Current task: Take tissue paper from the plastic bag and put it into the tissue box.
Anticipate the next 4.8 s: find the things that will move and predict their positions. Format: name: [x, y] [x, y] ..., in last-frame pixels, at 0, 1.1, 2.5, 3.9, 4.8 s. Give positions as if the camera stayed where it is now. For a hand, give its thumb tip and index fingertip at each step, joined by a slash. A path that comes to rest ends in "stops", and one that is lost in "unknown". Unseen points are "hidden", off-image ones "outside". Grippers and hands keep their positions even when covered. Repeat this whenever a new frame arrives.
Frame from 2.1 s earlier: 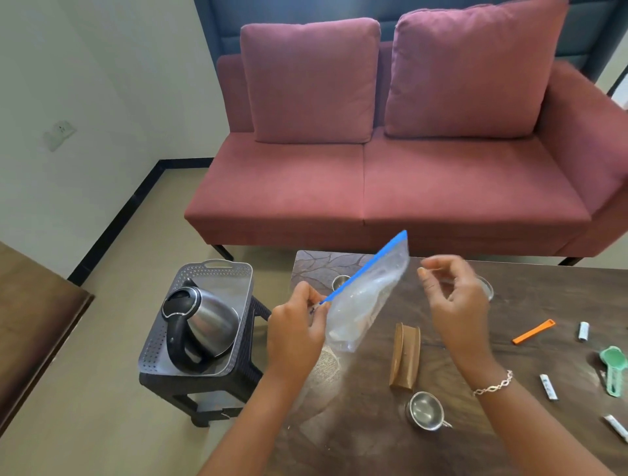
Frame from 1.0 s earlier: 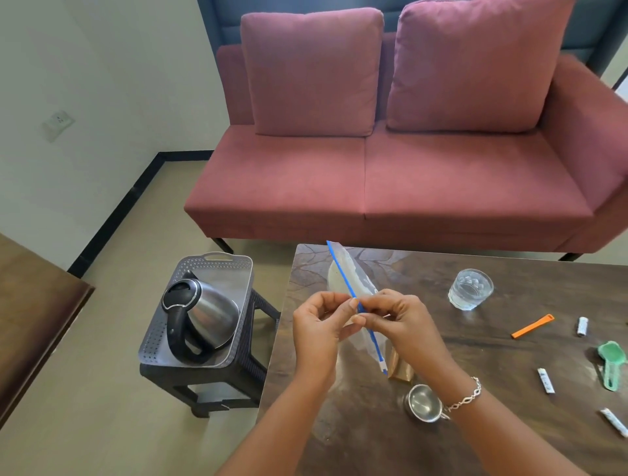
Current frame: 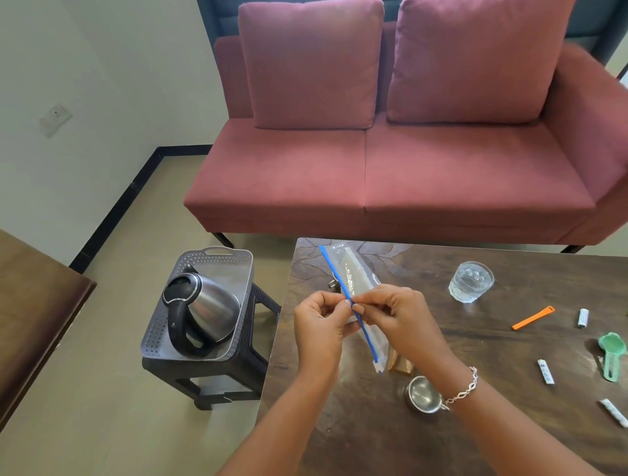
clear zip bag with blue seal: [356, 292] [329, 297] [358, 311] [361, 318] [338, 294]
white tissue paper: [353, 277] [314, 284] [336, 296] [342, 307] [434, 299]
left hand: [350, 304]/[354, 305] [322, 295]/[325, 294] [302, 303]/[299, 275] [294, 310]/[305, 280] [285, 301]/[289, 280]
right hand: [355, 304]/[348, 296] [385, 305]/[379, 297] [403, 308]/[405, 283] [388, 329]/[387, 304] [474, 285]/[462, 284]

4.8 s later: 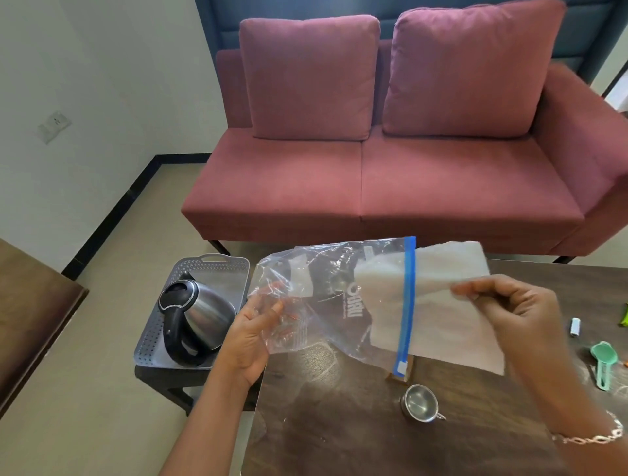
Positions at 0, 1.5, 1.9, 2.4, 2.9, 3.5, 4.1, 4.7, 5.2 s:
clear zip bag with blue seal: [336, 300] [352, 365] [334, 399] [308, 380] [308, 388] [298, 394] stops
white tissue paper: [430, 304] [375, 322] [378, 346] [390, 317] [388, 320] [371, 324] [369, 337] [371, 337] [387, 339]
left hand: [284, 306]/[287, 286] [339, 407]/[342, 350] [307, 417]/[299, 419] [294, 396]/[290, 397] [299, 372]/[279, 367] [331, 309]/[355, 307] [333, 315]/[336, 299] [332, 315]/[335, 299] [344, 313]/[343, 316]
right hand: [468, 291]/[456, 290] [368, 324]/[369, 322] [352, 334]/[361, 329] [405, 321]/[399, 317] [402, 325]/[393, 322] [400, 321]/[409, 293] [419, 364]/[432, 337] [425, 353]/[422, 333] [452, 320]/[442, 318]

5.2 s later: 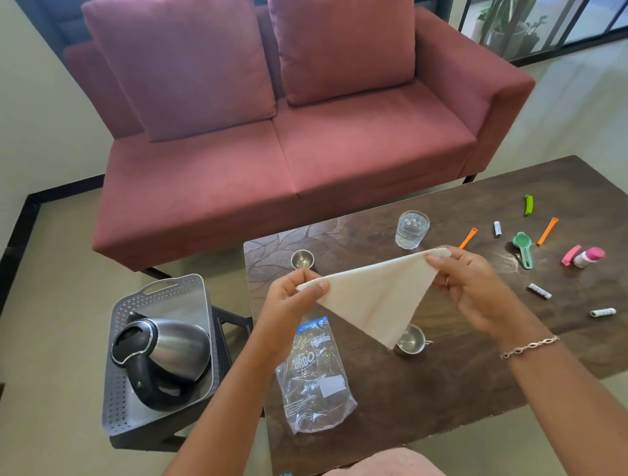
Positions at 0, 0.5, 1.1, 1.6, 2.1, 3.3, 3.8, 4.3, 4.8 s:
white tissue paper: [378, 294] [372, 273] [374, 294] [404, 284] [381, 286] [380, 295] [361, 244] [348, 229] [356, 227]
wooden tissue holder: [379, 313] [379, 313] [379, 313] [379, 313] [379, 313] [376, 307] [362, 256] [353, 239] [357, 238]
left hand: [331, 286]/[331, 289] [329, 274]/[344, 272] [333, 322]/[338, 325] [354, 295]/[360, 302] [356, 281]/[364, 290] [391, 299]/[373, 291] [367, 253]/[342, 229] [362, 251]/[341, 228] [365, 277]/[341, 254]
right hand: [425, 255]/[417, 257] [412, 289]/[351, 305] [381, 297]/[381, 286] [409, 282]/[414, 285] [391, 284]/[392, 280] [375, 288]/[362, 288] [371, 241]/[366, 234] [362, 233]/[360, 222] [372, 245]/[372, 228]

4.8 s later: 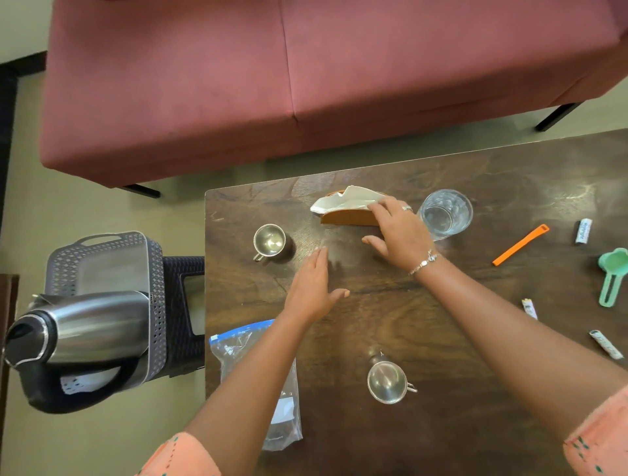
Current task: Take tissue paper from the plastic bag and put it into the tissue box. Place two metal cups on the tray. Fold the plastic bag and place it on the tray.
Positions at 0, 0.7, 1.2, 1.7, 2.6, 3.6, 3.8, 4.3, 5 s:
small steel cup: [270, 241] [270, 241] [270, 241] [270, 242] [196, 280] [58, 267] [67, 268] [65, 268] [59, 273]
wider steel cup: [387, 382] [387, 382] [387, 381] [388, 381] [289, 329] [91, 254] [90, 254] [97, 259] [93, 263]
left hand: [346, 292]/[321, 246] [328, 394]/[306, 353] [258, 296]/[241, 281] [257, 260]/[261, 262] [197, 308]/[208, 304] [66, 288]/[69, 288] [79, 288]/[79, 286] [76, 284]/[79, 287] outside
right hand: [369, 243]/[376, 214] [423, 392]/[413, 369] [406, 391]/[407, 393] [406, 392]/[405, 389] [296, 356]/[292, 371] [103, 275]/[94, 276] [104, 274]/[92, 277] [101, 280]/[108, 280] [169, 286]/[177, 281]

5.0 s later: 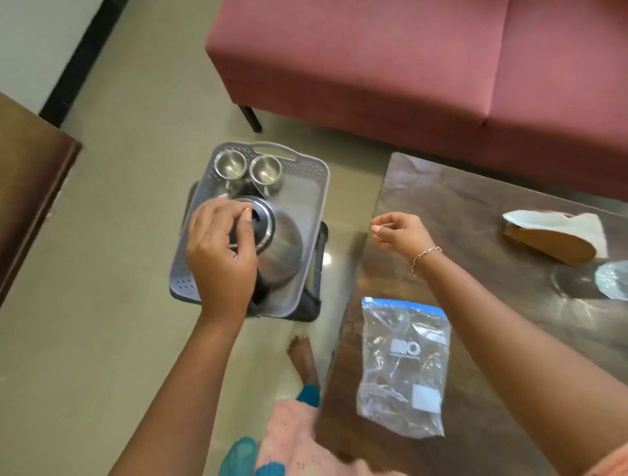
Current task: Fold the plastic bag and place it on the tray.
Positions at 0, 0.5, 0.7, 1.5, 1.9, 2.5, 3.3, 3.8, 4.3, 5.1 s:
clear zip bag with blue seal: [403, 366] [403, 366] [397, 362] [488, 341] outside outside outside outside outside outside
left hand: [247, 214]/[253, 214] [375, 316]/[369, 312] [368, 343]/[349, 339] [459, 349]/[461, 349] [585, 381]/[625, 406] [546, 419]/[539, 438] unknown
right hand: [378, 232]/[376, 230] [465, 315]/[462, 311] [448, 348]/[456, 347] [548, 355]/[551, 342] outside outside outside outside outside outside

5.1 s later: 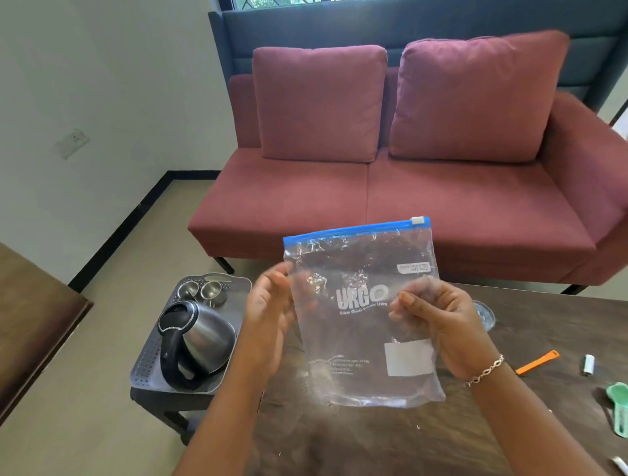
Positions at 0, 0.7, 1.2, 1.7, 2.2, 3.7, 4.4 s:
clear zip bag with blue seal: [365, 312] [337, 333] [310, 327] [231, 319] [178, 269] [201, 301] [195, 288]
left hand: [296, 268]/[302, 266] [303, 319]/[294, 288] [272, 314]/[265, 326] [197, 308]/[193, 318] [184, 308]/[169, 283] [186, 325]/[188, 312] [203, 331]/[197, 323]
right hand: [403, 301]/[401, 296] [380, 320]/[377, 284] [360, 298]/[361, 282] [278, 346]/[274, 306] [236, 282]/[233, 265] [236, 321]/[242, 311] [295, 338]/[311, 330]

